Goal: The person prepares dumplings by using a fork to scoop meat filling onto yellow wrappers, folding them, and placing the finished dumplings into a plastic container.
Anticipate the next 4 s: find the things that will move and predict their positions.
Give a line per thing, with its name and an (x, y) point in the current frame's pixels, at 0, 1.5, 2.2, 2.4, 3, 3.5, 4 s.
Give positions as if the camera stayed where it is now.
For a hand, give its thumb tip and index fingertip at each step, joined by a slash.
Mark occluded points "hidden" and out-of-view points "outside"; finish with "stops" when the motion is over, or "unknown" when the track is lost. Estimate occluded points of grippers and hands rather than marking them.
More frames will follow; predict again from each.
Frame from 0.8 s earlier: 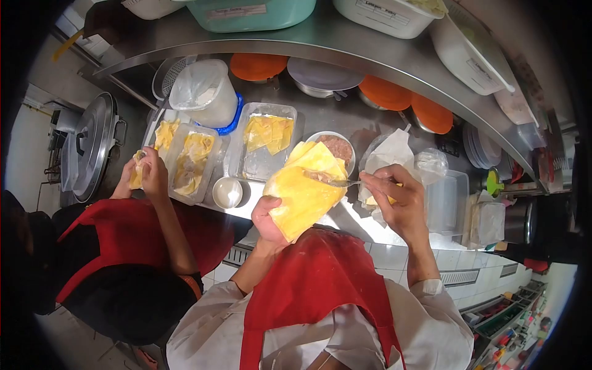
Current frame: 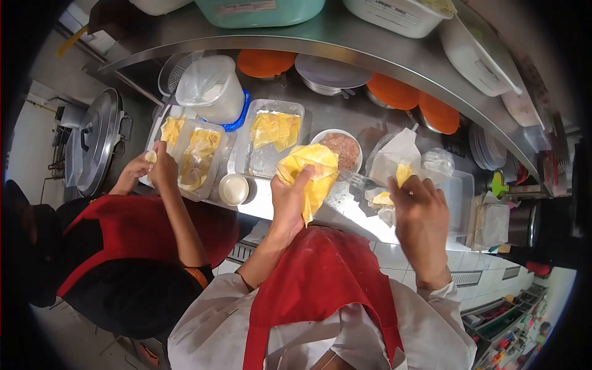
metal fork: (368, 183) (360, 172) (347, 176) (349, 174) (355, 178) (357, 182) (351, 176)
stack of yellow wrappers: (311, 185) (300, 200) (315, 198) (312, 199) (314, 196) (316, 199) (309, 194)
yellow dumpling wrapper with filling: (311, 163) (277, 134) hidden hidden hidden hidden hidden
left hand: (311, 167)/(307, 156) (284, 186)/(300, 182) (303, 180)/(319, 180) (300, 183)/(317, 182) (286, 186)/(313, 177) (284, 186)/(313, 176) (276, 192)/(303, 174)
right hand: (402, 205)/(396, 184) (371, 189)/(366, 173) (354, 186)/(351, 178) (363, 182)/(350, 169) (372, 197)/(361, 179) (373, 199)/(361, 183) (367, 187)/(361, 172)

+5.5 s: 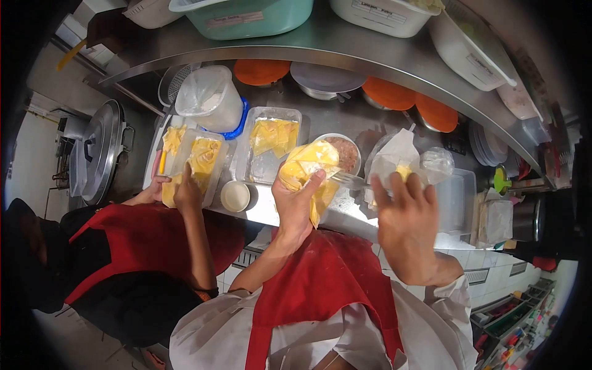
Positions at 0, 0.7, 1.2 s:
metal fork: (357, 181) (289, 168) (264, 127)
stack of yellow wrappers: (311, 183) (286, 205) (268, 208)
yellow dumpling wrapper with filling: (313, 160) (290, 192) (273, 146)
left hand: (322, 172)/(308, 155) (269, 187)/(288, 178) (251, 206)/(263, 195)
right hand: (389, 206)/(382, 180) (299, 190)/(301, 174) (271, 133)/(271, 125)

